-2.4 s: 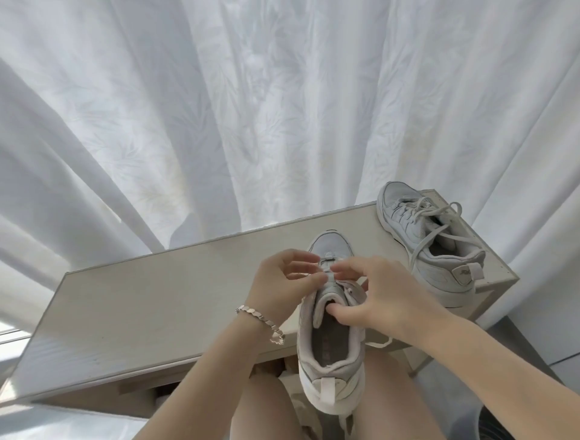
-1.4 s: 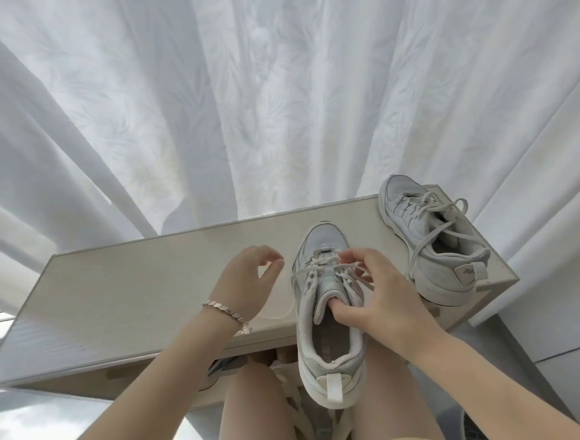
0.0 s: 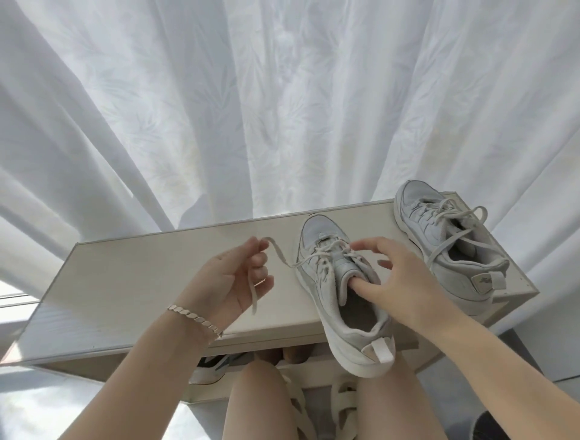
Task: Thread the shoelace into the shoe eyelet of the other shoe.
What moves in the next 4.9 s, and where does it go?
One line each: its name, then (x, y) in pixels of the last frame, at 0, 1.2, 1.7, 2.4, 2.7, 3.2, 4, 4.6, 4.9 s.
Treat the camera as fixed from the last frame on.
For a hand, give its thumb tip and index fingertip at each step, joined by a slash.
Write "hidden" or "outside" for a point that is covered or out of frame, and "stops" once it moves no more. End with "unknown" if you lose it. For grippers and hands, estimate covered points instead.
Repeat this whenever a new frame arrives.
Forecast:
white sneaker: (343, 292) (347, 305) (347, 305) (336, 301) (334, 304) (334, 305) (334, 304) (335, 304) (334, 310)
white shoelace: (295, 261) (343, 260) (302, 268) (293, 273) (291, 281) (295, 283) stops
left hand: (262, 239)/(272, 244) (312, 264)/(341, 280) (316, 274)/(315, 286) (306, 269)/(301, 271) (316, 286)/(314, 282) (311, 290)/(320, 291) (310, 290)/(317, 293) (319, 291)/(328, 279) (314, 291)/(306, 284)
right hand: (343, 277)/(343, 246) (330, 239)/(319, 247) (306, 239)/(299, 232) (331, 290)/(331, 279) (345, 311)/(339, 299) (344, 309)/(338, 295) (343, 310)/(339, 298) (344, 308)/(337, 297) (315, 286)/(323, 277)

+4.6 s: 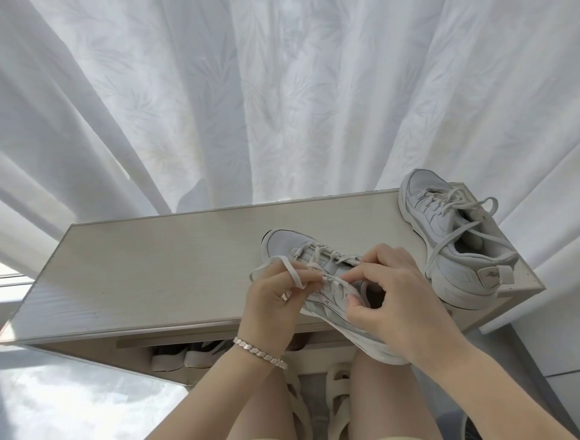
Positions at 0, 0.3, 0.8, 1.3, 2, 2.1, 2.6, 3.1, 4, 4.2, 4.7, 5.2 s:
white sneaker: (335, 294) (334, 300) (330, 308) (349, 303) (352, 280) (352, 280) (344, 282) (339, 288) (346, 282) (373, 310) stops
white shoelace: (294, 270) (296, 269) (291, 258) (304, 238) (357, 247) (327, 243) (382, 237) (333, 256) (383, 239) (396, 219) (406, 240) (406, 252)
left hand: (319, 280)/(329, 268) (314, 280)/(305, 272) (313, 289)/(315, 272) (360, 281)/(339, 251) (353, 282)/(330, 241) (349, 285)/(323, 240) (336, 272)/(312, 232) (330, 270)/(326, 243) (335, 255)/(347, 244) (365, 253)/(384, 253) (443, 230)/(429, 254) (414, 232)/(425, 246)
right hand: (344, 298)/(337, 287) (315, 274)/(323, 266) (321, 257)/(323, 259) (331, 249)/(341, 258) (387, 202)/(387, 215) (331, 231)/(329, 230) (440, 160)/(437, 223) (331, 265)/(335, 288) (428, 205)/(430, 236) (440, 186)/(411, 200) (396, 201)/(378, 219) (392, 205)/(370, 221)

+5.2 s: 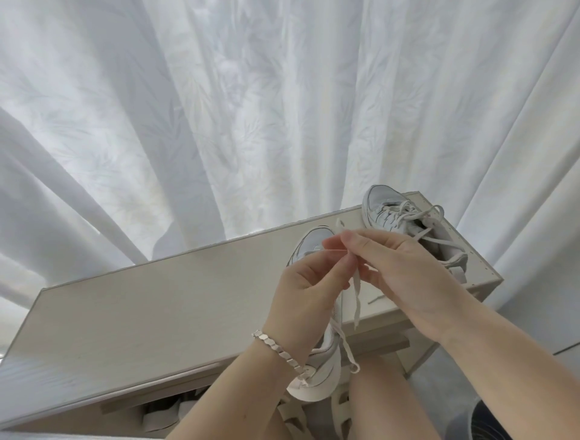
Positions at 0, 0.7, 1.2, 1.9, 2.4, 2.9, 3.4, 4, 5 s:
white sneaker: (330, 331) (330, 331) (330, 299) (333, 314) (331, 311) (330, 311) (330, 312) (328, 315) (324, 316)
white shoelace: (355, 272) (350, 268) (350, 274) (352, 285) (350, 282) (349, 280) (348, 281) (344, 282) (329, 274)
left hand: (360, 253)/(372, 265) (342, 224)/(350, 231) (348, 301)/(333, 273) (355, 339)/(353, 309) (354, 337)/(350, 308) (355, 336)/(349, 307) (355, 336)/(346, 307) (356, 335)/(347, 308) (350, 328)/(347, 301)
right hand: (336, 232)/(319, 249) (340, 291)/(331, 307) (353, 267)/(354, 263) (342, 282)/(348, 284) (342, 282)/(346, 284) (338, 279)/(345, 281) (336, 282)/(346, 283) (333, 286)/(340, 291) (334, 287)/(329, 291)

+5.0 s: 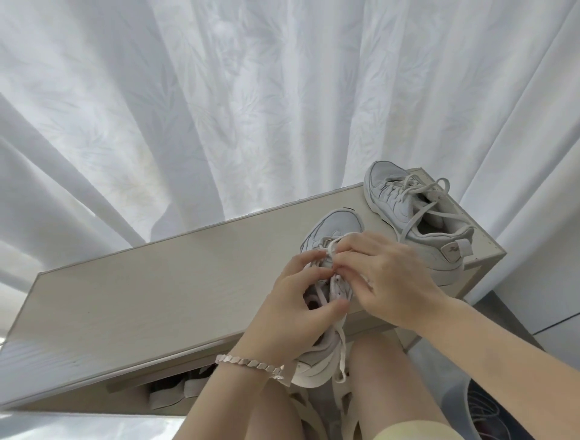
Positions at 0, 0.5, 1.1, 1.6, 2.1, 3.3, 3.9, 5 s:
white sneaker: (330, 290) (324, 279) (319, 272) (319, 275) (317, 275) (309, 286) (305, 288) (313, 295)
white shoelace: (333, 249) (323, 242) (324, 244) (339, 250) (346, 234) (294, 235) (289, 251) (284, 268)
left hand: (357, 301)/(353, 275) (343, 278)/(340, 262) (346, 271)/(333, 254) (346, 269)/(330, 253) (344, 266)/(333, 252) (259, 272)/(259, 281) (272, 254)/(271, 256) (301, 275)/(303, 275)
right hand: (339, 262)/(334, 267) (346, 239)/(337, 250) (331, 247)/(331, 262) (351, 225)/(353, 236) (360, 220)/(359, 256) (320, 176)/(312, 199) (300, 280)/(300, 276) (307, 291)/(310, 291)

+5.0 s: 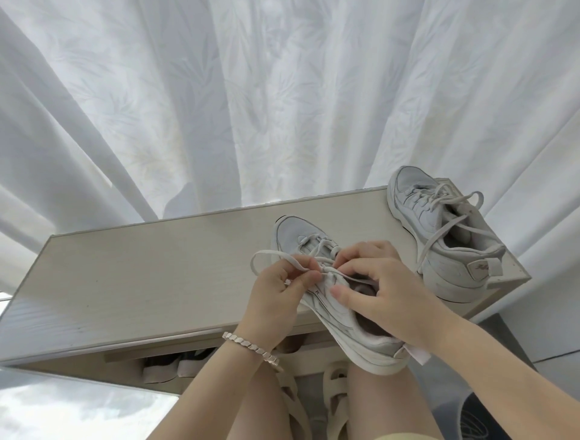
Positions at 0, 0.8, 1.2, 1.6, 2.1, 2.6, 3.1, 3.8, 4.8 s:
white sneaker: (333, 295) (338, 298) (338, 294) (346, 289) (348, 279) (344, 276) (338, 279) (335, 249) (335, 249)
white shoelace: (301, 262) (306, 267) (310, 266) (324, 264) (338, 244) (345, 262) (326, 263) (382, 236) (380, 240)
left hand: (317, 272)/(321, 272) (329, 276)/(327, 275) (328, 273)/(337, 272) (359, 273)/(338, 261) (346, 260)/(324, 244) (343, 267)/(325, 241) (332, 260)/(323, 245) (404, 268)/(414, 258) (381, 204)/(388, 215)
right hand: (324, 289)/(327, 289) (326, 292)/(332, 278) (331, 269)/(330, 271) (342, 245)/(338, 248) (348, 249)/(346, 243) (363, 249)/(365, 301) (327, 253)/(333, 246) (420, 210)/(382, 212) (370, 263)/(360, 284)

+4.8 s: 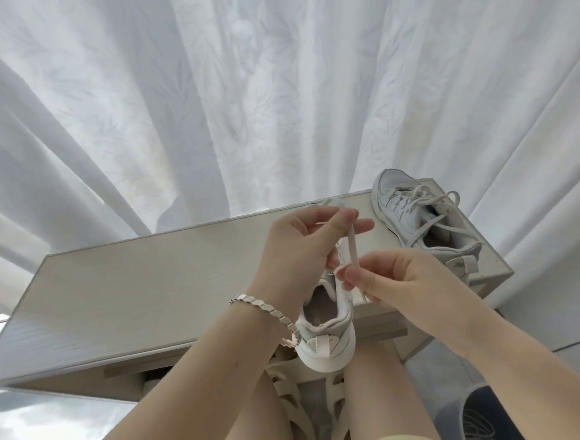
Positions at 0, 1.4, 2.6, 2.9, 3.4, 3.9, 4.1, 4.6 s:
white sneaker: (328, 292) (331, 294) (329, 294) (327, 294) (325, 295) (323, 289) (314, 282) (311, 269)
white shoelace: (352, 245) (349, 271) (346, 262) (345, 259) (339, 268) (328, 256) (320, 250) (319, 244)
left hand: (351, 210)/(359, 220) (340, 313)/(344, 284) (343, 315)/(343, 287) (345, 310)/(345, 286) (347, 309)/(344, 283) (348, 301)/(344, 276) (341, 280)/(343, 262) (339, 263)/(326, 247)
right hand: (341, 269)/(334, 289) (349, 267)/(353, 260) (334, 275)/(339, 270) (338, 269)/(341, 273) (338, 286)/(337, 281) (331, 269)/(322, 265) (339, 258)/(329, 262) (327, 257)/(327, 248)

